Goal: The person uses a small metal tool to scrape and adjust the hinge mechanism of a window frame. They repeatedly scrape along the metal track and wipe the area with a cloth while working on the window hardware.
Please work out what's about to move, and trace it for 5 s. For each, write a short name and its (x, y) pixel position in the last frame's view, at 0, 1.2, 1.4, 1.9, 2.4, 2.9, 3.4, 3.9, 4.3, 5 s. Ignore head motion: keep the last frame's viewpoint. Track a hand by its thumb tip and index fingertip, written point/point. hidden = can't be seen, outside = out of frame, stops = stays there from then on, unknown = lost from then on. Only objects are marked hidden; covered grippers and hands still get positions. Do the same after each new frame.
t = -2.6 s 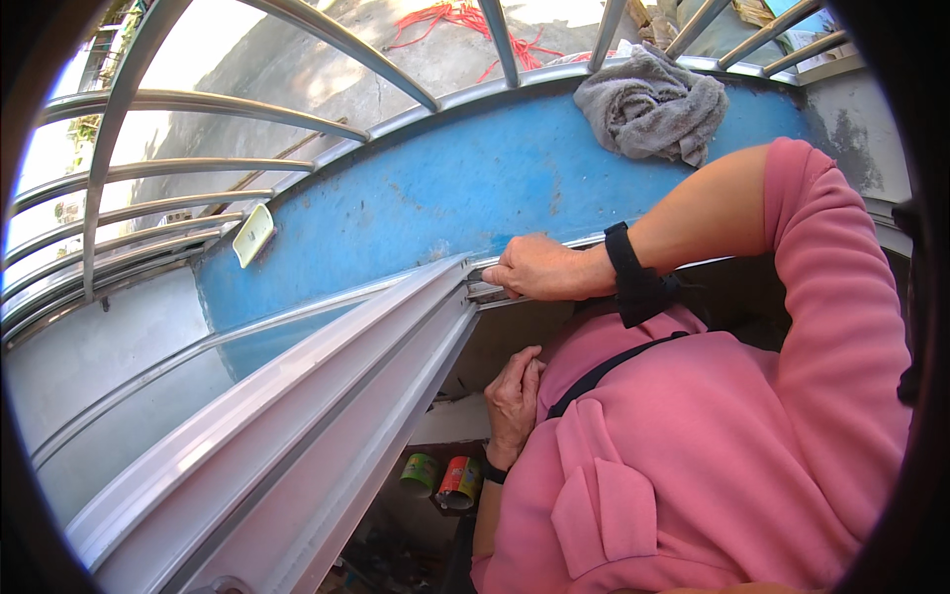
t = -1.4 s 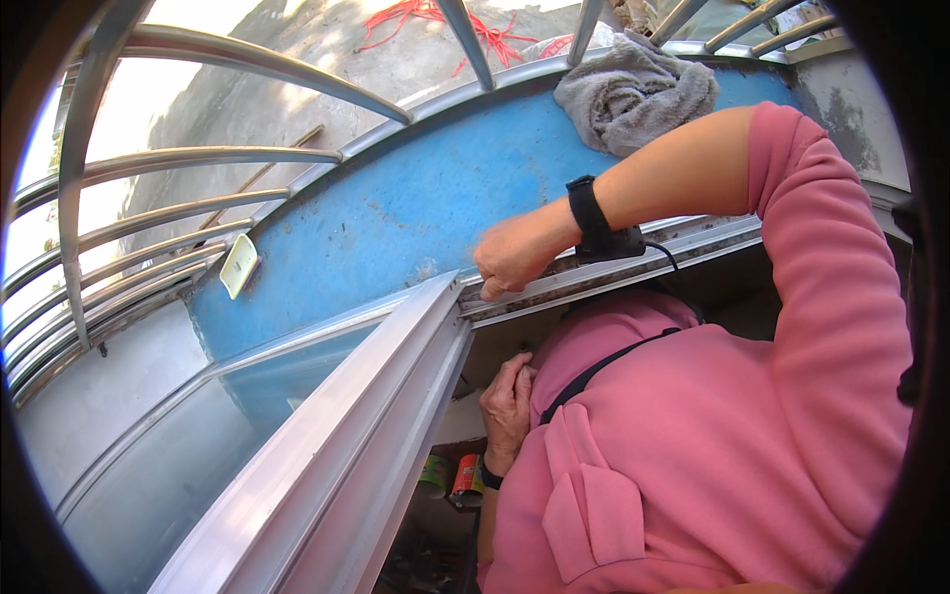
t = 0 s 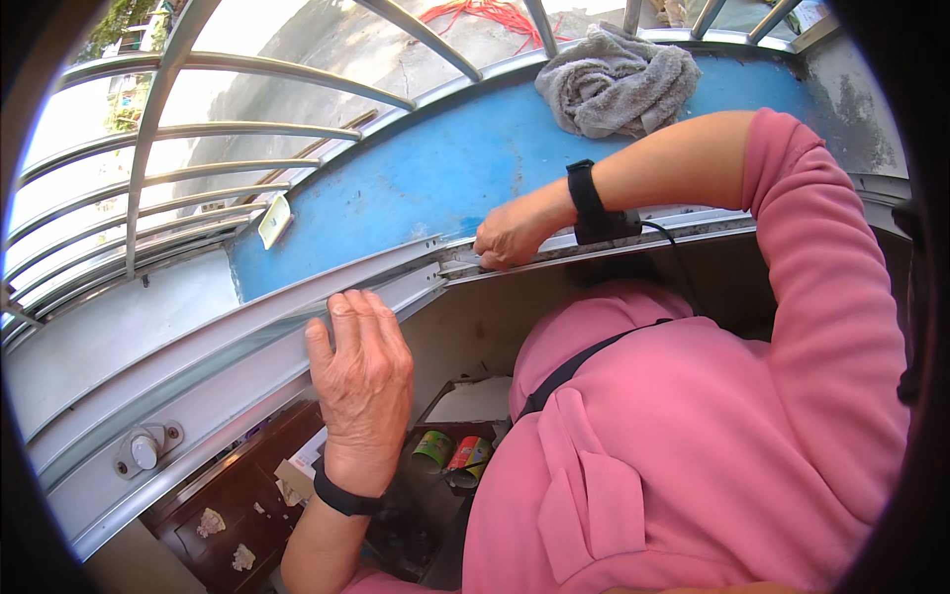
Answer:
small flat metal tool: (462, 245) (449, 259) (448, 271) (440, 269) (443, 254) (440, 244) (454, 227) (434, 239) (478, 229) (483, 276)
left hand: (378, 336)/(368, 300) (402, 331)/(404, 330) (399, 331)/(401, 329) (386, 327)/(387, 326) (390, 322)/(390, 326) (388, 313)/(389, 315) (393, 302)/(391, 312) (382, 308)/(380, 316) (375, 325)/(376, 325) (498, 311)/(501, 306)
right hand: (484, 274)/(504, 274) (477, 280)/(488, 272) (473, 279)/(490, 275) (470, 277)/(478, 268) (472, 275)/(486, 263) (458, 259)/(473, 254) (480, 244)/(495, 235) (454, 255)/(467, 248) (493, 244)/(512, 232) (506, 288)/(518, 271)

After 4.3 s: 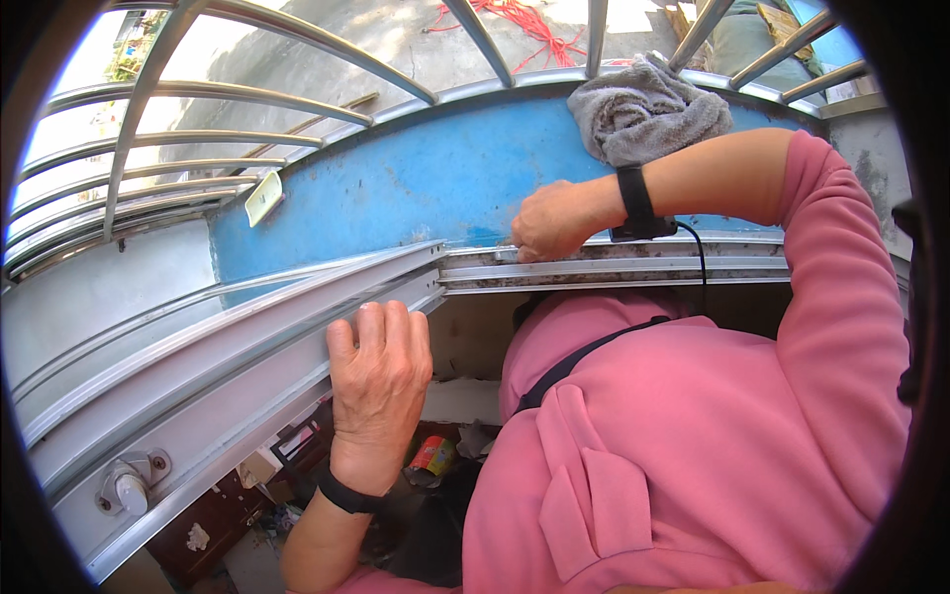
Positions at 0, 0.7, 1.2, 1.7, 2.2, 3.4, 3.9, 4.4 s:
small flat metal tool: (503, 244) (512, 299) (492, 329) (504, 322) hidden hidden hidden (588, 279)
left hand: (394, 341)/(396, 342) (524, 338)/(525, 332) (503, 339)/(525, 333) (501, 338)/(495, 341) (523, 288)/(518, 295) (561, 272)/(550, 276) (567, 274)/(556, 277) (585, 275)/(582, 286)
right hand: (518, 263)/(536, 251) (537, 317)/(546, 298) (543, 388)/(532, 352) (745, 268)/(726, 253) (802, 246)/(790, 238) (792, 260)/(787, 251) (766, 278)/(761, 270) (736, 289)/(726, 279)

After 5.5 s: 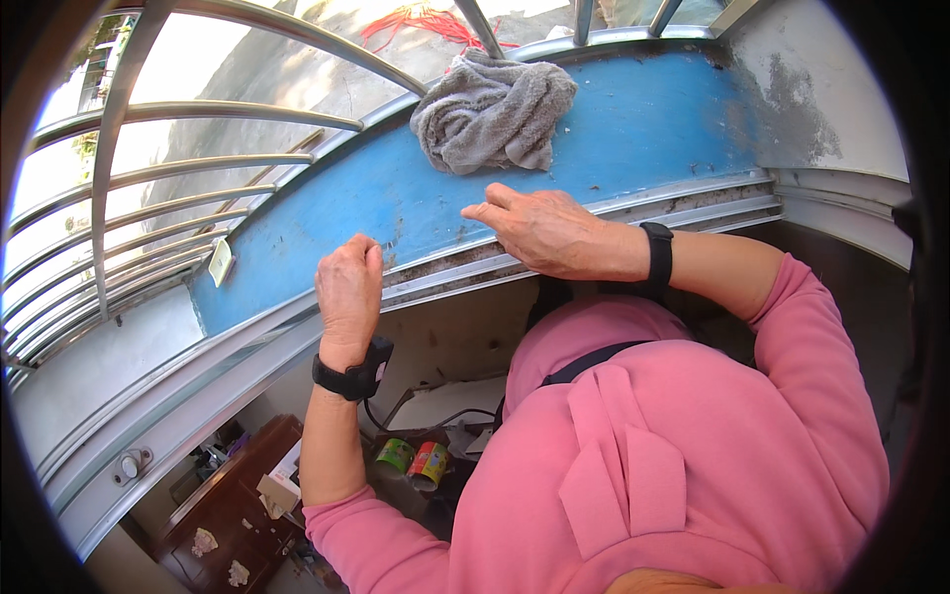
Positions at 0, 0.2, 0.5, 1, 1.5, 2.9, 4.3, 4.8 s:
small flat metal tool: (390, 305) (388, 305) (387, 305) (453, 289) (455, 276) (457, 264) (482, 221) (501, 289)
left hand: (379, 253)/(378, 255) (374, 304)/(377, 315) (378, 307)/(379, 318) (442, 286)/(441, 298) (441, 276)/(445, 287) (447, 264)/(450, 276) (472, 226)/(473, 238) (491, 284)/(484, 298)
right hand: (503, 238)/(482, 227) (527, 268)/(514, 264) (528, 287)/(527, 282) (519, 293)/(519, 290) (506, 281)/(500, 275) (511, 274)/(487, 259) (603, 239)/(587, 215) (732, 242)/(733, 237)

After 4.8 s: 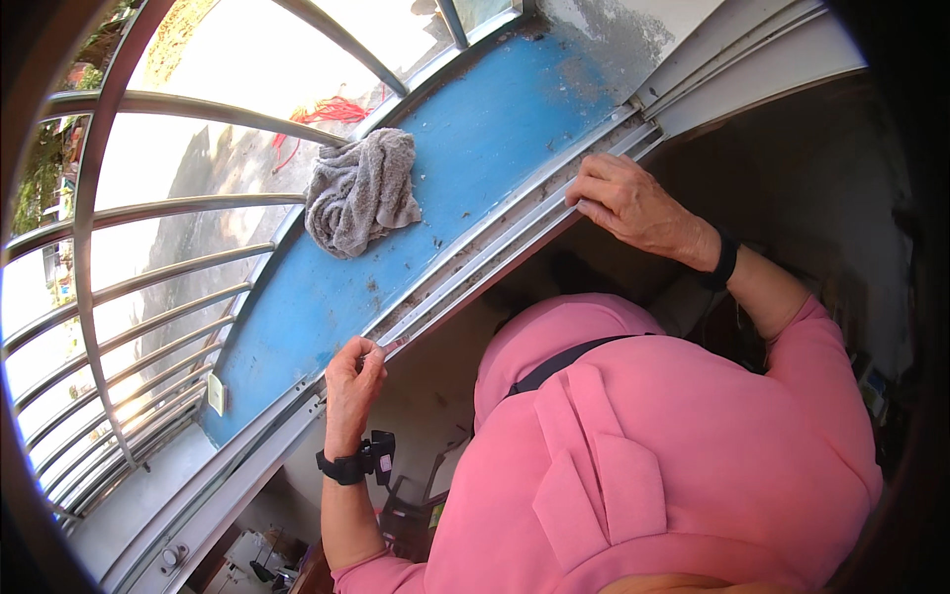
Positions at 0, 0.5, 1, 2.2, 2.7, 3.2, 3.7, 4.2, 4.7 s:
small flat metal tool: (390, 347) (437, 310) (504, 256) (613, 127) hidden hidden hidden hidden hidden
left hand: (379, 348)/(380, 360) (426, 310)/(431, 325) (494, 253)/(496, 272) (594, 130)/(592, 128) (677, 116)/(679, 110) (681, 117)/(686, 113) (687, 125)/(694, 117) stops
right hand: (579, 208)/(579, 202) (616, 179)/(617, 174) (609, 198)/(600, 194) (679, 159)/(684, 147) (726, 152)/(724, 140) (729, 151)/(726, 141) (735, 158)/(733, 148) (735, 164)/(733, 156) (733, 168)/(731, 161)

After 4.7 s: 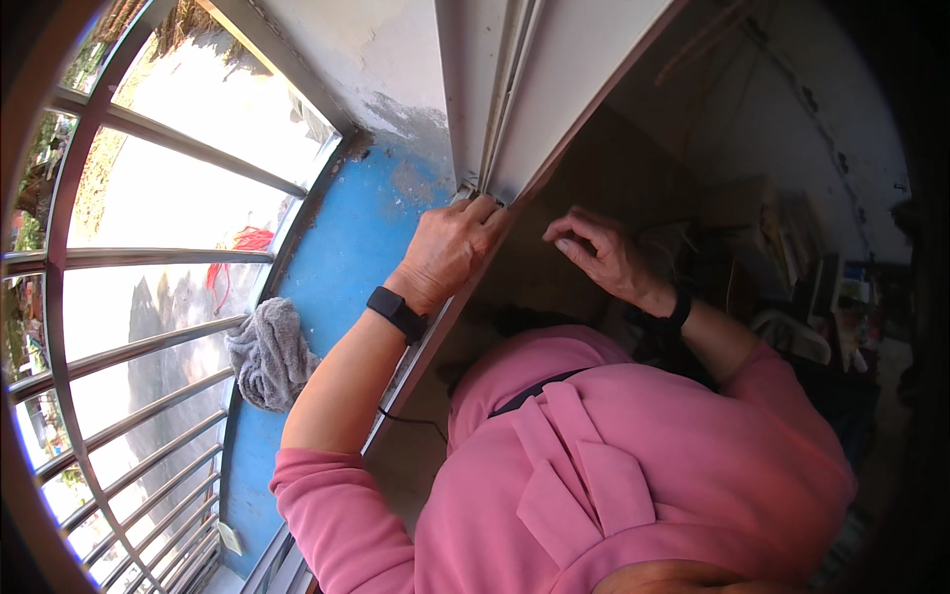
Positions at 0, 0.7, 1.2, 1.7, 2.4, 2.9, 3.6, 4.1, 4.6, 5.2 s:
small flat metal tool: hidden hidden hidden hidden hidden hidden (354, 452) (389, 391) (400, 361) (380, 395)
left hand: (486, 230)/(491, 223) (478, 247)/(485, 235) (437, 314)/(445, 303) (439, 318)/(445, 308) (419, 345)/(420, 334) (397, 381)/(400, 373) (347, 460)/(355, 463) (379, 395)/(392, 398) (389, 366)/(405, 370) (371, 402)/(379, 406)
right hand: (561, 243)/(554, 238) (558, 260)/(553, 255) (546, 260)/(543, 256) (538, 273)/(534, 270) (507, 283)/(501, 279) (468, 324)/(454, 326) (430, 368)/(416, 370) (439, 356)/(415, 356) (440, 345)/(410, 345) (441, 329)/(431, 331)

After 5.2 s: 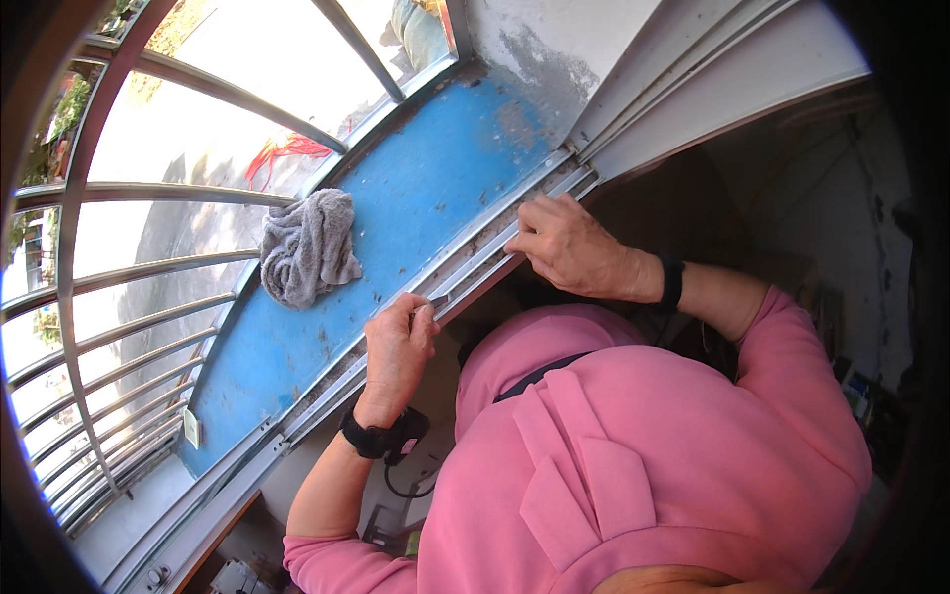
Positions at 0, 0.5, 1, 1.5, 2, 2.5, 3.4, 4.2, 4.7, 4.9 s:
small flat metal tool: (438, 303) (499, 253) (431, 207) (592, 139) (587, 142) (599, 133) hidden hidden hidden hidden
left hand: (427, 307)/(432, 315) (487, 253)/(491, 265) (424, 198)/(423, 207) (572, 166)/(579, 154) (561, 162)/(573, 154) (574, 155)/(593, 147) (569, 156)/(588, 151) (554, 185)/(572, 172) (527, 197)/(540, 189) (564, 178)/(576, 173)
right hand: (531, 253)/(520, 252) (543, 255)/(522, 244) (554, 231)/(532, 196) (614, 218)/(597, 180) (608, 218)/(589, 188) (623, 205)/(606, 180) (611, 206)/(595, 178) (621, 204)/(607, 175) (616, 209)/(599, 178) (624, 209)/(609, 179)

